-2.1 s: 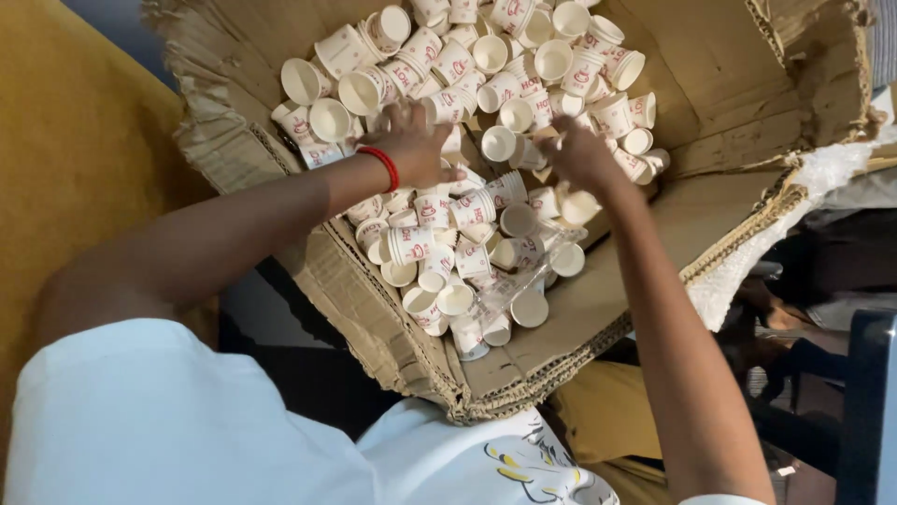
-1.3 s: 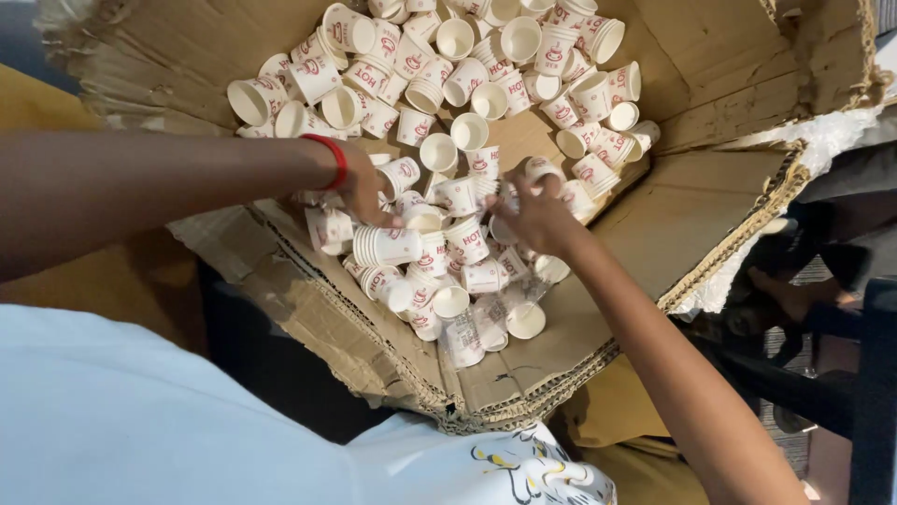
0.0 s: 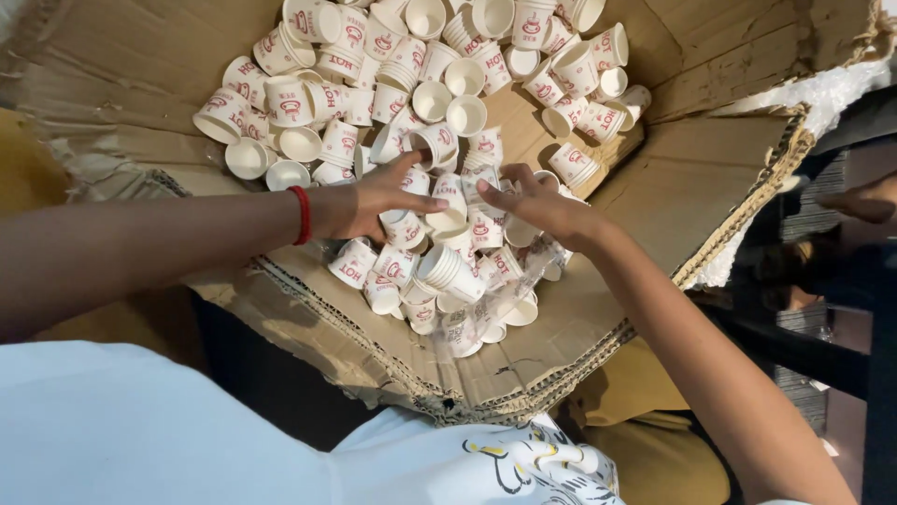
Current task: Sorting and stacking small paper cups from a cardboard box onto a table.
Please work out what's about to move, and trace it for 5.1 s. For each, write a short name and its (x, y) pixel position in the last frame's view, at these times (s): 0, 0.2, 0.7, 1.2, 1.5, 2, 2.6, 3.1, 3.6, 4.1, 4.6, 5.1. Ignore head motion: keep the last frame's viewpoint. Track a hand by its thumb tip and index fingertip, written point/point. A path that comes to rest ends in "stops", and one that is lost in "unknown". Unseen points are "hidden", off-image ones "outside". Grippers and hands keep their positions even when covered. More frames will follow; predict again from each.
bunch of white paper cups: (446, 203) (449, 192) (459, 192) (551, 170) (579, 189) (879, 211) outside outside outside outside stops
left hand: (444, 209)/(426, 155) (451, 214)/(432, 149) (465, 196)/(462, 151) (567, 179)/(548, 111) (602, 201)/(575, 132) outside/(890, 131) outside outside outside outside outside outside
right hand: (477, 191)/(503, 171) (472, 185)/(509, 163) (496, 185)/(504, 177) (604, 166)/(590, 116) (631, 190)/(618, 126) (888, 234)/outside outside outside outside outside outside outside

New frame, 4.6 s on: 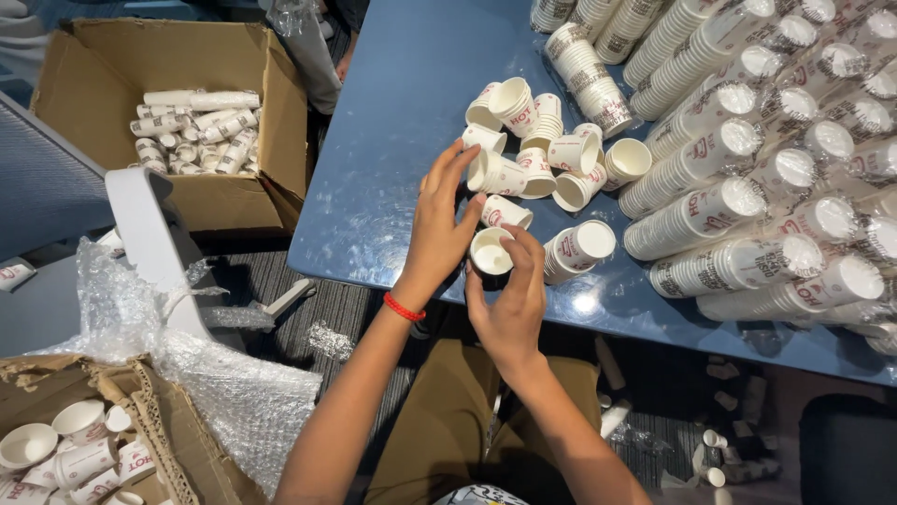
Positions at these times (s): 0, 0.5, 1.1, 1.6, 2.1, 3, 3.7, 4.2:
white paper cup with red print: (492, 252) (525, 290) (620, 237) (578, 221) (579, 235) (579, 235) hidden hidden
white paper cup with red print: (506, 215) (493, 230) (501, 242) (474, 236) (414, 162) (380, 204) (380, 204) (425, 267)
short stack of paper cups: (484, 140) (484, 140) (484, 140) (484, 140) (450, 147) (406, 202) (419, 201) (488, 269)
white paper cup with red print: (498, 173) (498, 173) (498, 173) (498, 173) (498, 173) (458, 202) (566, 212) (550, 239)
left hand: (479, 196)/(476, 146) (512, 222)/(489, 164) (520, 270)/(511, 214) (502, 261)/(476, 210) (433, 161)/(419, 136) (367, 203)/(384, 182) (363, 205)/(381, 180) (397, 281)/(438, 237)
right hand: (474, 260)/(504, 232) (499, 303)/(560, 289) (596, 249)/(622, 205) (562, 235)/(597, 194) (549, 272)/(604, 256) (435, 229)/(450, 190) (546, 222)/(587, 194) (524, 302)/(587, 262)

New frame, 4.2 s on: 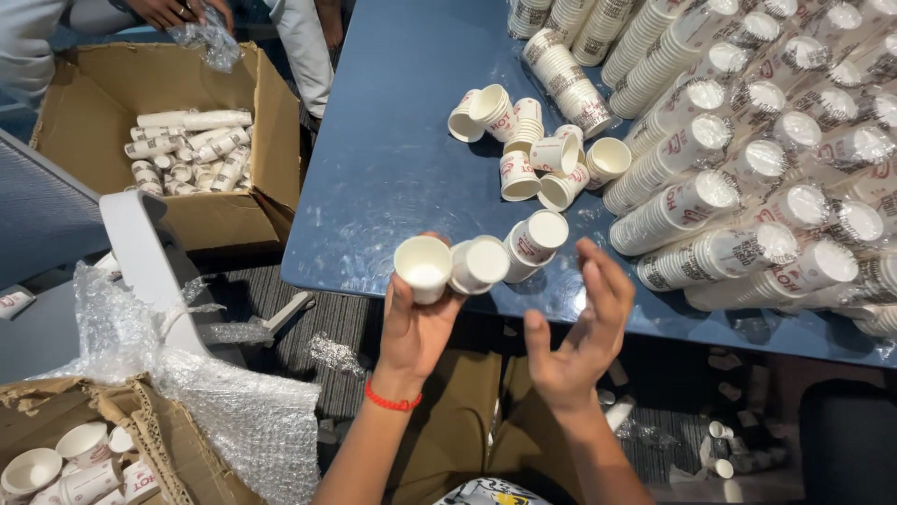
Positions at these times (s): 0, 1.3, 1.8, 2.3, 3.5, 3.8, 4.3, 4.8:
white paper cup with red print: (423, 268) (544, 233) hidden hidden hidden hidden hidden hidden
white paper cup with red print: (519, 175) (519, 175) (519, 175) (459, 138) (445, 204) (457, 205) (453, 210) (416, 231)
short stack of paper cups: hidden (469, 93) (469, 93) (469, 93) (460, 166) (467, 175) stops
short stack of paper cups: hidden (499, 92) (499, 92) (499, 92) (509, 161) (499, 179) (516, 192) (516, 192)
left hand: (397, 283)/(436, 239) (575, 249)/(553, 200) (579, 267)/(552, 221) (487, 156)/(465, 110) (474, 198)/(438, 176) (476, 207)/(448, 185) (475, 211)/(448, 176) (421, 209)/(426, 196)
right hand: (521, 297)/(579, 255) (541, 276)/(555, 228) (528, 141)/(533, 106) (544, 163)/(544, 121) (495, 194)/(493, 127) (499, 208)/(484, 157) (473, 185)/(479, 159) (498, 155)/(509, 147)

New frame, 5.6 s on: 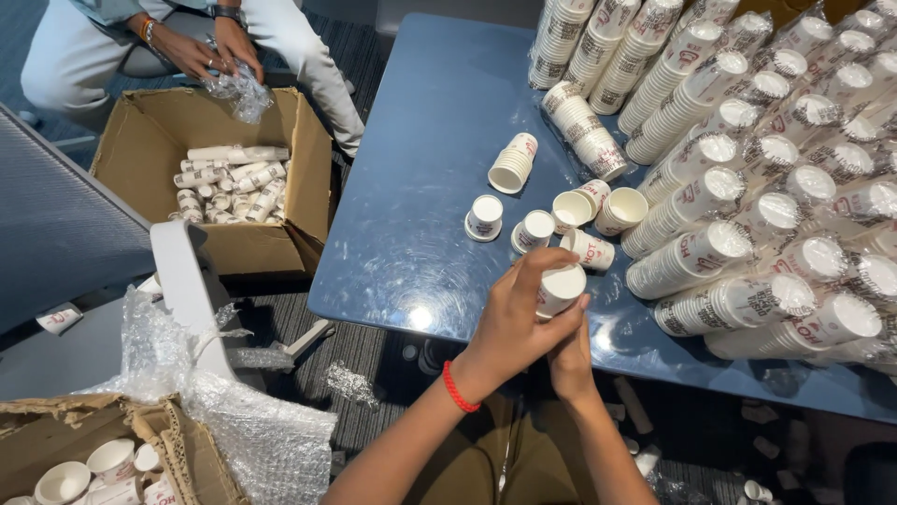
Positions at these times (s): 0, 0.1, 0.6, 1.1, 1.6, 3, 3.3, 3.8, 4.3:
tall stack of paper cups: (556, 292) (552, 293) (537, 289) (530, 282) stops
white paper cup with red print: (561, 285) (556, 287) (551, 268) hidden hidden hidden hidden hidden hidden
left hand: (587, 309)/(571, 256) (585, 310)/(557, 253) (543, 330)/(515, 266) (230, 458)/(225, 419) outside outside outside outside outside
right hand: (576, 311)/(557, 274) (581, 308)/(556, 267) (580, 325)/(600, 304) (432, 437)/(444, 426) outside outside outside outside outside

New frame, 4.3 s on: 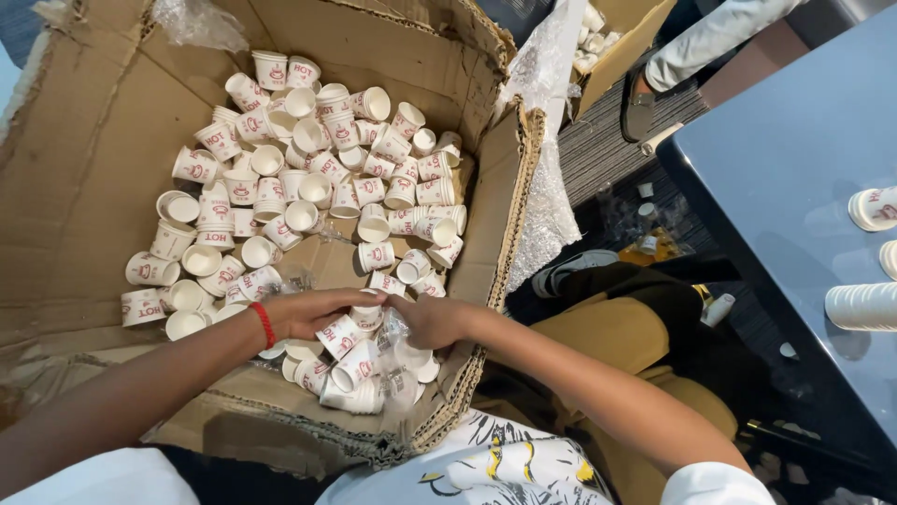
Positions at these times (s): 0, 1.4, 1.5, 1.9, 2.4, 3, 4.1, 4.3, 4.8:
clear plastic sleeve: (397, 358) (591, 410) (693, 385) outside outside outside (871, 458) outside outside
bunch of white paper cups: (362, 325) (633, 216) (795, 227) outside outside outside stops
left hand: (380, 301)/(394, 307) (601, 280)/(600, 221) (723, 287)/(724, 224) outside outside outside (806, 349)/(849, 313) (815, 325)/(880, 296) (894, 495)/outside
right hand: (415, 339)/(391, 291) (567, 335)/(607, 208) (676, 328)/(715, 217) outside outside outside (806, 493)/(796, 471) outside (772, 491)/(767, 466)

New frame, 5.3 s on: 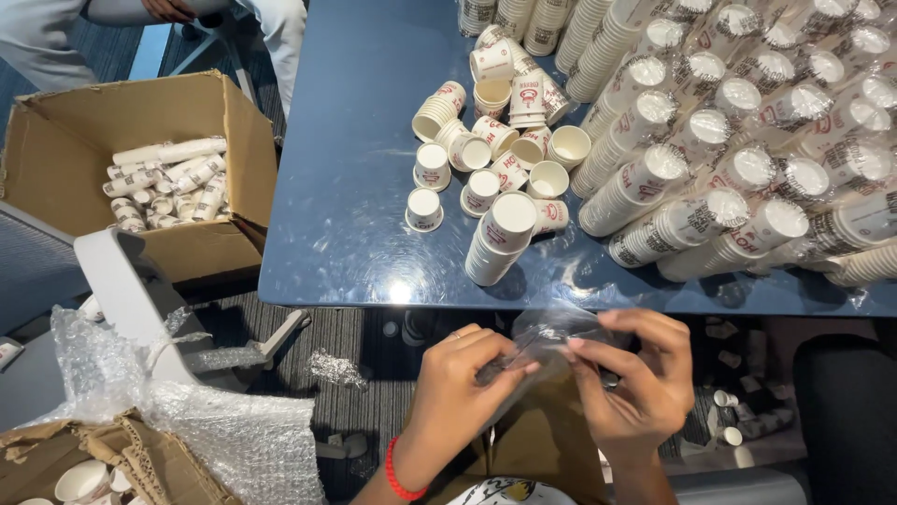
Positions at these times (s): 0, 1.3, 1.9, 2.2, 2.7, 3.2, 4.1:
clear plastic sleeve: (549, 351) (550, 387) (548, 384) (493, 399) (554, 394) (516, 394) (526, 358)
left hand: (527, 368)/(510, 355) (544, 352)/(536, 319) (532, 354)/(530, 335) (507, 331)/(496, 337) (537, 364)/(535, 319) (512, 344)/(489, 347) (479, 297)/(485, 295)
right hand: (564, 352)/(599, 334) (562, 307)/(579, 332) (562, 318)/(560, 311) (536, 348)/(536, 342) (551, 322)/(554, 308) (528, 332)/(531, 319) (574, 281)/(577, 262)

